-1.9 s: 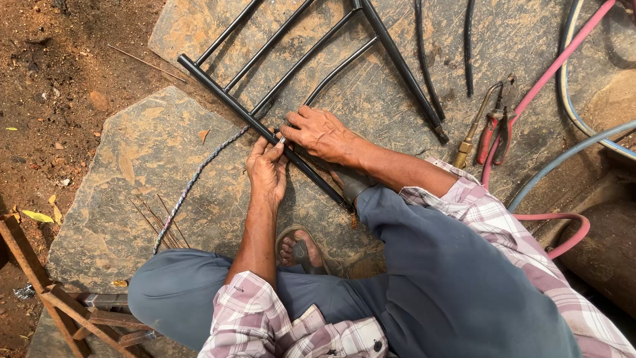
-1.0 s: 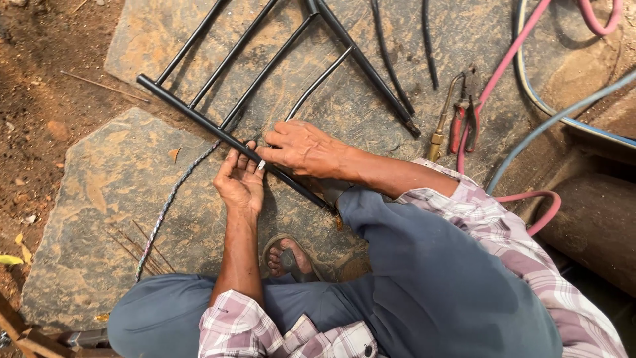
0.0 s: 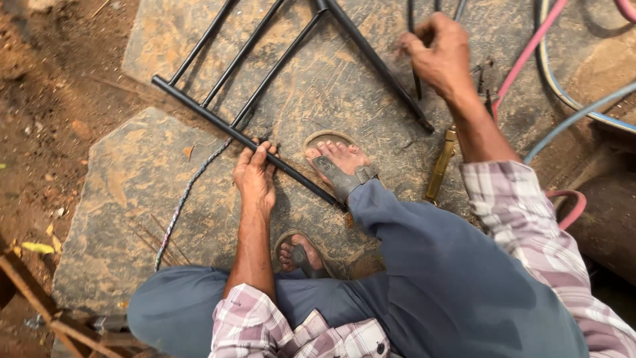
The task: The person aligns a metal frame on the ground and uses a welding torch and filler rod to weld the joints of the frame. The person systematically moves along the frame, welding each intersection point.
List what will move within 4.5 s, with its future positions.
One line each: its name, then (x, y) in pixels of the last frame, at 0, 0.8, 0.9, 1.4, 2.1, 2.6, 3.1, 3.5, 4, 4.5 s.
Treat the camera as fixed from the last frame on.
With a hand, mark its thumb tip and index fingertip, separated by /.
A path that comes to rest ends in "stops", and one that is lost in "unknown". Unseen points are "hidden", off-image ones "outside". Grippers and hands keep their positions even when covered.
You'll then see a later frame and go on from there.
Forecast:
black metal tube frame: (273, 70) (271, 74) (269, 73) (263, 81) stops
curved black tube: (412, 35) (309, 95) (307, 93) (298, 91) (304, 94) (297, 90) stops
right hand: (402, 34)/(410, 36) (305, 101)/(300, 100) (304, 102)/(300, 99) (300, 95)/(296, 95) (295, 110)/(299, 104) (288, 105)/(290, 104) (292, 107)/(292, 104) (289, 106)/(292, 105) stops

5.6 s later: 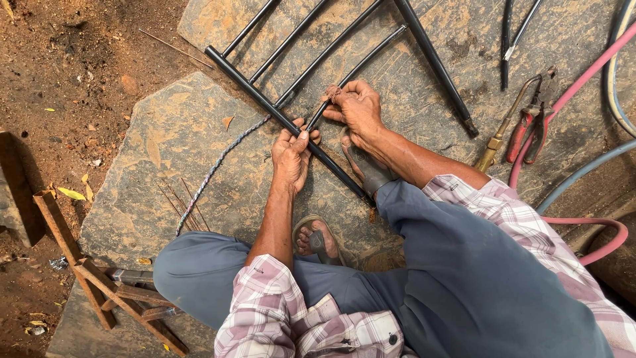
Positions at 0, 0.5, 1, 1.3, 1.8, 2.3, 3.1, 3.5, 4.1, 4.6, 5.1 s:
left hand: (306, 128)/(303, 114) (306, 128)/(304, 114) (308, 126)/(305, 114) (308, 123)/(305, 114) (309, 122)/(307, 114) (305, 119)/(305, 112) (300, 114)/(305, 113) (301, 114)/(302, 115) (312, 126)/(308, 118) stops
right hand: (334, 90)/(337, 90) (334, 90)/(338, 91) (335, 91)/(338, 89) (337, 92)/(338, 87) (336, 88)/(339, 82) (318, 129)/(300, 117) (318, 127)/(303, 114) (318, 118)/(303, 111) (324, 117)/(306, 112) (320, 125)/(309, 117) (321, 125)/(309, 118)

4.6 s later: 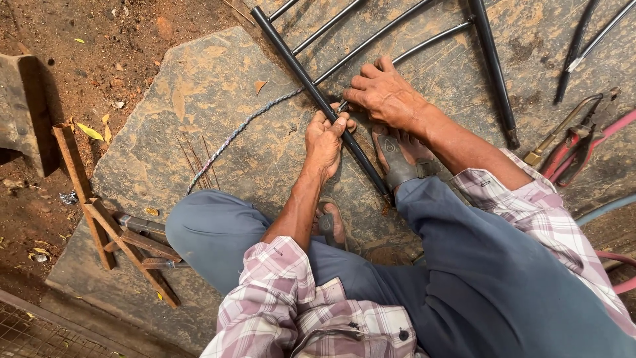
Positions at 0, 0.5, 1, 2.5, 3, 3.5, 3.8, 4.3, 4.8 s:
black metal tube frame: (368, 42) (368, 42) (368, 43) (376, 39) (367, 44) (367, 45) (368, 46) (373, 45) (383, 40)
left hand: (348, 111)/(342, 96) (347, 108)/(344, 97) (342, 100)/(346, 96) (339, 101)/(345, 103) (327, 107)/(337, 91) (345, 114)/(338, 93) (342, 112)/(339, 93) (343, 101)/(343, 101) (338, 105)/(341, 107)
right hand: (356, 106)/(346, 96) (357, 107)/(345, 97) (351, 110)/(344, 94) (448, 22)/(445, 27) (447, 28)/(444, 41) (450, 23)/(446, 40) (453, 24)/(449, 36) (454, 29)/(451, 37) (469, 33)/(463, 27)

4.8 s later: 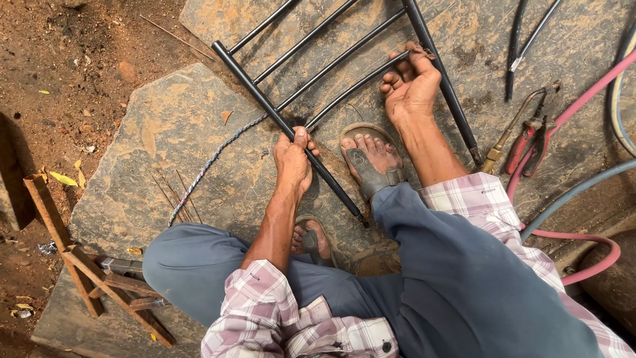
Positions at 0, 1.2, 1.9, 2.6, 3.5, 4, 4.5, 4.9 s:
left hand: (303, 126)/(306, 127) (308, 135)/(300, 116) (308, 131)/(305, 124) (309, 138)/(299, 139) (307, 137)/(299, 125) (309, 135)/(301, 122) (307, 134)/(303, 123) (309, 134)/(290, 123)
right hand: (413, 47)/(407, 42) (424, 48)/(413, 40) (413, 43)/(409, 41) (418, 62)/(413, 58) (428, 52)/(416, 43) (422, 50)/(425, 40) (423, 53)/(423, 37) (439, 69)/(453, 43)

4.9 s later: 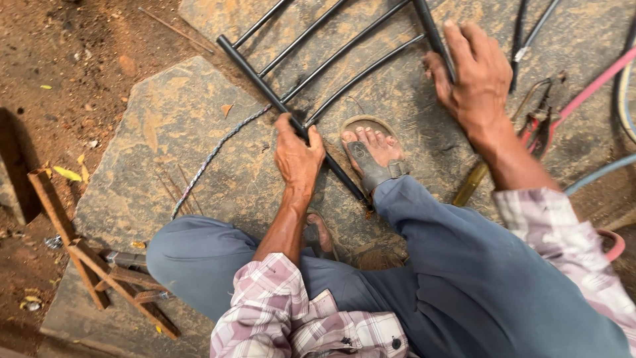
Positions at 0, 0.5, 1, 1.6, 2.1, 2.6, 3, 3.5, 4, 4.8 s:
black metal tube frame: (343, 52) (336, 75) stops
brass welding torch: (477, 174) (495, 154) (552, 194) (257, 317) (261, 256) (266, 228) (228, 248) (210, 252) (218, 243) (227, 231)
braided blue-white rope: (215, 150) (215, 150) (215, 150) (215, 150) (201, 183) (256, 219) stops
thin copper filler rod: hidden hidden hidden hidden hidden hidden hidden (191, 238) outside outside
left hand: (309, 128)/(291, 116) (202, 127)/(159, 120) (65, 348)/(32, 346) outside (197, 198)/(188, 182) (255, 246)/(250, 245) (213, 241)/(207, 240) (199, 254)/(191, 248) (122, 335)/(111, 336) outside
right hand: (441, 59)/(455, 32) (463, 175)/(492, 170) (512, 171)/(524, 158) (345, 175)/(374, 166) (354, 175)/(371, 164) (350, 174)/(359, 167) (310, 194)/(325, 188) (294, 192)/(316, 182) (295, 191)/(316, 182) (290, 184)/(293, 179)

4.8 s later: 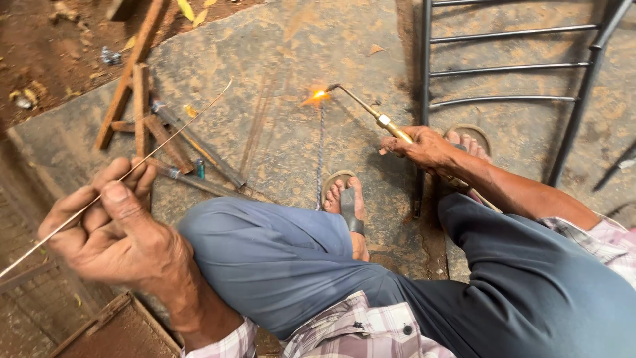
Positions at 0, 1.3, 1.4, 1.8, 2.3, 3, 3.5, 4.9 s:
brass welding torch: (384, 120) (483, 172) stops
thin copper filler rod: (119, 181) (334, 133) stops
left hand: (110, 183)/(91, 192) (397, 127)/(390, 123) stops
right hand: (386, 143)/(385, 143) (481, 193)/(469, 199) (479, 194)/(467, 199) (479, 199)/(470, 204) (478, 196)/(467, 200) (480, 190)/(465, 193) stops

